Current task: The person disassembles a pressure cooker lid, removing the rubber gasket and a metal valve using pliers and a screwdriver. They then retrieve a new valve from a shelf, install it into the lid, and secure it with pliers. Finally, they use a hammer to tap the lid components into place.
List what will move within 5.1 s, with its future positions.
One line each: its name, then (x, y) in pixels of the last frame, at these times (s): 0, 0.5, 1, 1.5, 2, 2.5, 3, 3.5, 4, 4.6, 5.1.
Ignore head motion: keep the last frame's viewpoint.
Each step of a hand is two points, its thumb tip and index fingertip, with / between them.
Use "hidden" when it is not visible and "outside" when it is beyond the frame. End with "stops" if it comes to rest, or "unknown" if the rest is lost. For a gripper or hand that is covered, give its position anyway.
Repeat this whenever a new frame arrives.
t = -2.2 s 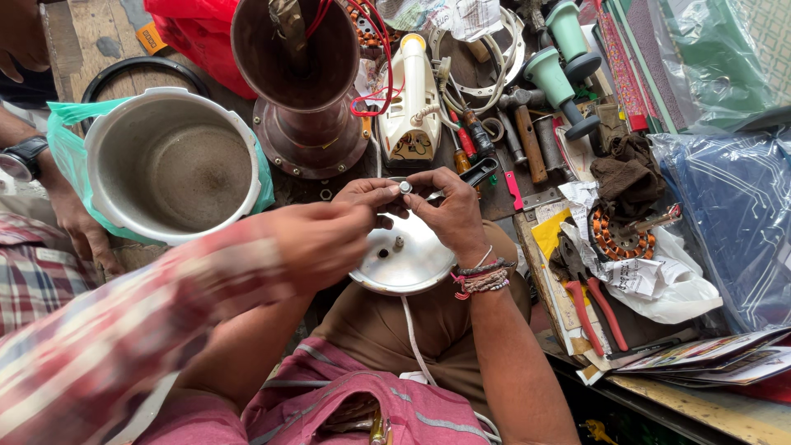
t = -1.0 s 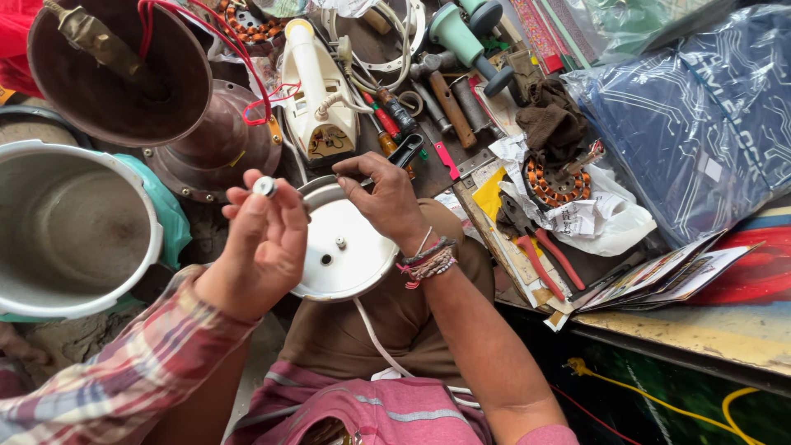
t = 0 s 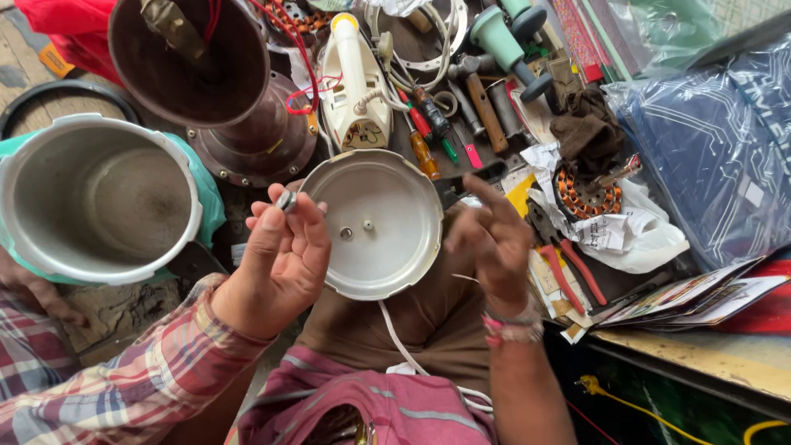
aluminium pressure cooker lid: (370, 225) (381, 216) (382, 215) (383, 213) (379, 214) (380, 214) (372, 218) stops
small metal safety valve: (285, 200) (285, 200) (285, 200) (285, 200) (285, 200) (360, 258) (386, 192) (375, 195) (373, 191) stops
left hand: (258, 209)/(287, 194) (252, 204)/(285, 200) (264, 219)/(284, 220) (331, 185)/(331, 153) (334, 181)/(327, 153) (339, 188)/(330, 160) (368, 190)/(372, 181) (370, 195)/(372, 195) (366, 190)/(370, 191) stops
right hand: (465, 239)/(456, 202) (381, 257)/(386, 244) (375, 250)/(379, 243) (379, 252)/(383, 245) (397, 266)/(372, 221) (370, 259)/(357, 248) (396, 194)/(395, 182) (379, 206)/(381, 189) (378, 203)/(395, 171) stops

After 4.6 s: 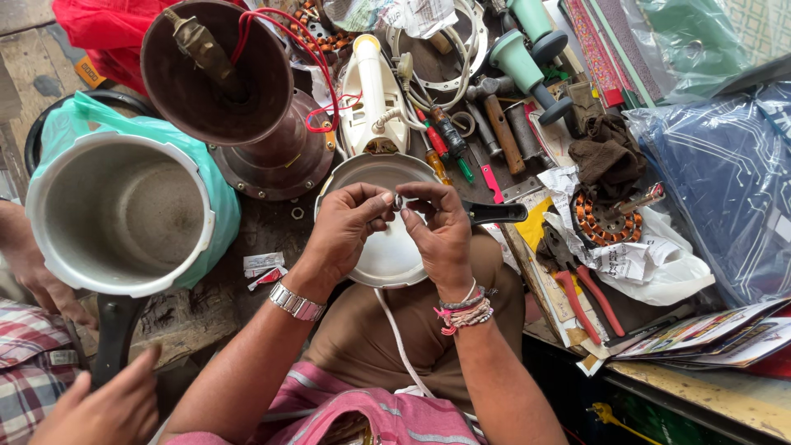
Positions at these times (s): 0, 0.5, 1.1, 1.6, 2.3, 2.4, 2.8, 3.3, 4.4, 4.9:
small metal safety valve: (397, 200) (395, 197) (396, 198) (395, 197) (397, 195) (396, 196) (368, 193) (364, 226) (367, 215) (365, 218)
left hand: (386, 196)/(389, 197) (388, 195)/(389, 197) (386, 194)/(384, 190) (386, 194)/(379, 187) (386, 195)/(377, 184) (387, 195)/(376, 184) (356, 191)/(343, 178) (343, 231)/(353, 224) (336, 203)/(347, 197) (336, 203)/(346, 202)
right hand: (399, 211)/(414, 185) (398, 210)/(414, 186) (402, 208)/(417, 185) (401, 205)/(414, 184) (399, 208)/(416, 179) (400, 206)/(416, 179) (410, 203)/(421, 183) (402, 207)/(402, 189) (402, 231)/(378, 217) (403, 196)/(393, 186)

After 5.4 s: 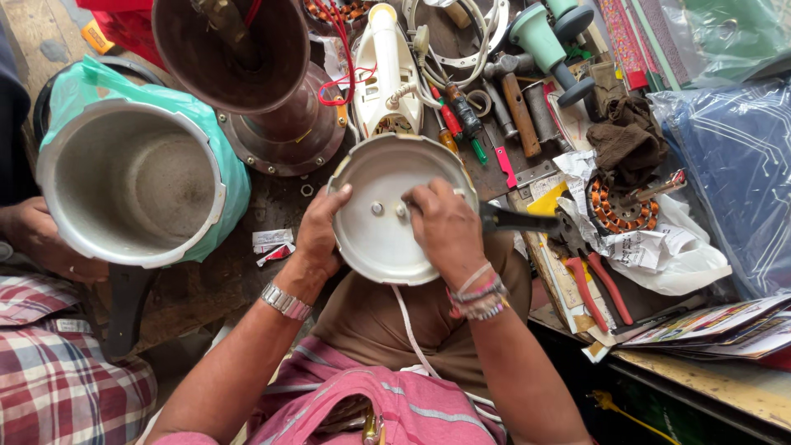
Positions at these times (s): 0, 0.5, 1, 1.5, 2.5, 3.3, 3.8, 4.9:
aluminium pressure cooker lid: (403, 210) (412, 209) (414, 208) (417, 209) stops
small metal safety valve: (377, 208) (386, 202) (388, 200) (391, 199) stops
left hand: (346, 188)/(359, 177) (359, 175)/(375, 178) (365, 178)/(379, 175) (365, 165)/(387, 167) (367, 164)/(389, 168) (368, 163)/(391, 166) (368, 165)/(387, 165) (362, 154)/(389, 161)
right hand: (411, 212)/(409, 204) (420, 210)/(422, 201) (417, 206)/(420, 201) (392, 197)/(394, 187) (393, 211)/(393, 189) (380, 219)/(408, 196) (385, 209)/(410, 198) (392, 207)/(403, 190)

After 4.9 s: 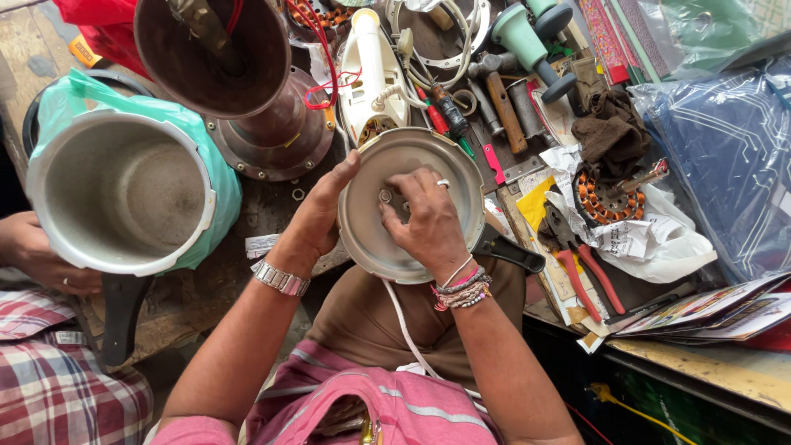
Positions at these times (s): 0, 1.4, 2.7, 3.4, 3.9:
aluminium pressure cooker lid: (410, 206) (400, 212) (402, 187) (416, 185) (423, 188)
red-handled pliers: (573, 256) (573, 256) (512, 258) (437, 222) (426, 243)
left hand: (349, 152)/(378, 159) (345, 166)/(367, 170) (353, 193)/(355, 162) (375, 206)/(374, 168) (382, 206)/(383, 169)
right hand: (382, 204)/(392, 187) (369, 210)/(382, 187) (504, 294)/(502, 271) (455, 260)/(451, 222) (448, 288)/(434, 239)

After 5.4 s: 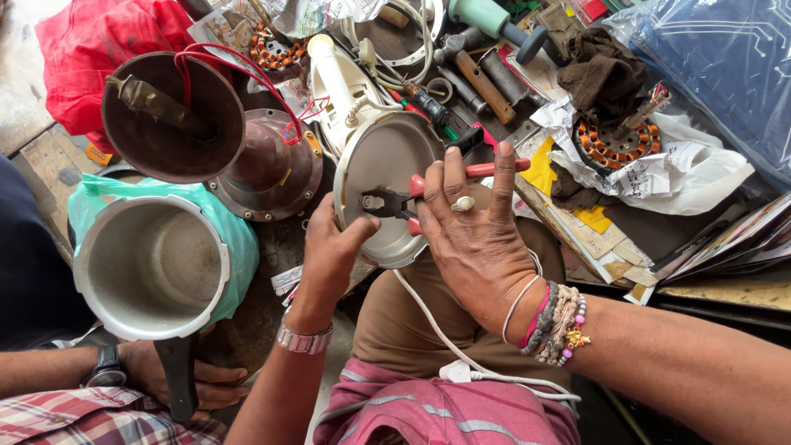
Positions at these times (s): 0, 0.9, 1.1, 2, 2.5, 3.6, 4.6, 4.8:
aluminium pressure cooker lid: (391, 189) (404, 201) (407, 200) (378, 204) (379, 202) (496, 172) (576, 214) (572, 218)
small metal safety valve: (372, 201) (387, 220) (389, 221) (351, 208) (354, 200) hidden (542, 186) (537, 189)
red-handled pliers: (418, 204) (439, 230) (438, 234) (485, 219) (457, 212) (653, 253) stops
black and amber handled screwdriver: (426, 103) (426, 103) (426, 103) (426, 103) (426, 103) (426, 103) (399, 146) (397, 166)
left hand: (372, 221)/(370, 197) (386, 245)/(378, 220) (389, 246)/(382, 220) (340, 234)/(339, 189) (340, 229)/(338, 186) (383, 107)/(391, 85) (371, 143)/(339, 113) (369, 160)/(339, 132)
right hand: (440, 230)/(432, 186) (453, 269)/(456, 244) (460, 276)/(461, 260) (484, 265)/(468, 231) (471, 248)/(440, 222) (525, 241)/(536, 201) (518, 289)/(526, 296) (516, 292)/(524, 298)

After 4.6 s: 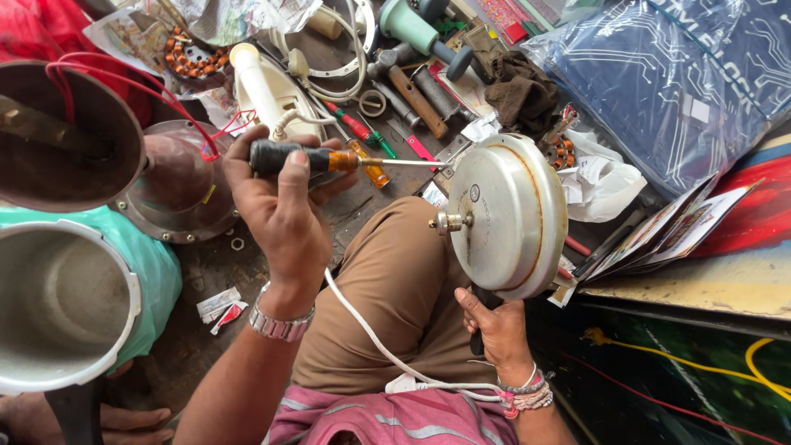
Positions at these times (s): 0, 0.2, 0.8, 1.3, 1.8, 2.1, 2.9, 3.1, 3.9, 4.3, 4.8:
aluminium pressure cooker lid: (507, 218) (503, 221) (508, 225) (428, 316) (443, 336) (495, 279) (497, 275) (497, 276) (472, 279) (434, 299) (406, 314)
small metal safety valve: (475, 193) (470, 196) (477, 199) (478, 218) (478, 246) (478, 260) (485, 253) (485, 254) (458, 262) (419, 282) (384, 293)
black and amber handled screwdriver: (328, 159) (327, 180) (343, 197) (311, 240) (326, 254) (319, 224) (375, 210) (372, 216) (341, 247) (304, 284) (283, 295)
left hand: (296, 158)/(261, 128) (295, 175)/(263, 147) (304, 190)/(285, 175) (287, 214)/(285, 207) (300, 216)/(279, 202) (275, 195)/(267, 182) (304, 179)/(334, 174) (292, 178)/(339, 193) (248, 219)/(295, 234) (221, 276)/(259, 277) (201, 297)/(236, 292)
right hand: (460, 292)/(467, 299) (458, 296)/(466, 301) (455, 293)/(467, 290) (430, 325)/(429, 295) (422, 385)/(457, 302) (515, 257)/(501, 220) (524, 244)/(508, 215) (523, 245)/(508, 214) (497, 259)/(479, 223) (450, 272)/(432, 247) (411, 283)/(397, 256)

